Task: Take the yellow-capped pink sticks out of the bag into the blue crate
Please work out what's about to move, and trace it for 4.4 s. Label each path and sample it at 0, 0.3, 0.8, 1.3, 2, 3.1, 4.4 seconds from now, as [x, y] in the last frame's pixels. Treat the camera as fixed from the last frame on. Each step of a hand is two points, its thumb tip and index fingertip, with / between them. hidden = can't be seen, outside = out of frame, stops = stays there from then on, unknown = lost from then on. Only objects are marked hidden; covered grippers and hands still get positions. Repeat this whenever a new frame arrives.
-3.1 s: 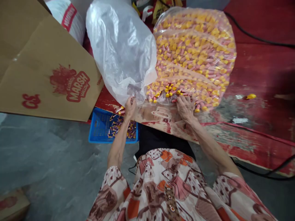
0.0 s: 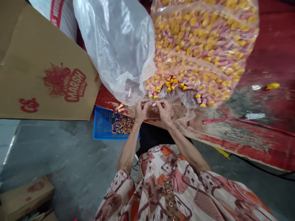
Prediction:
right hand: [157, 98]/[157, 104] [159, 99]/[160, 104] [172, 87]/[170, 87] [164, 101]/[161, 99] [154, 100]/[155, 101] [165, 99]/[162, 98] [154, 104]/[156, 101]

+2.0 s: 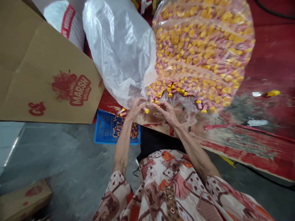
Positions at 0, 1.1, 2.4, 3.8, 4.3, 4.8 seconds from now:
right hand: [156, 105]/[157, 106] [167, 104]/[163, 103] [156, 109]/[158, 106] [159, 104]/[155, 103] [168, 102]/[165, 101] [167, 102]/[165, 101]

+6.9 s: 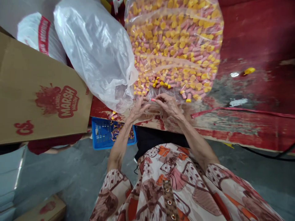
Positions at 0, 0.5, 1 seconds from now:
left hand: [150, 104]/[148, 102] [155, 104]/[153, 104] [156, 103]/[156, 105]
right hand: [153, 99]/[154, 101] [162, 103]/[158, 98] [170, 101]/[166, 98]

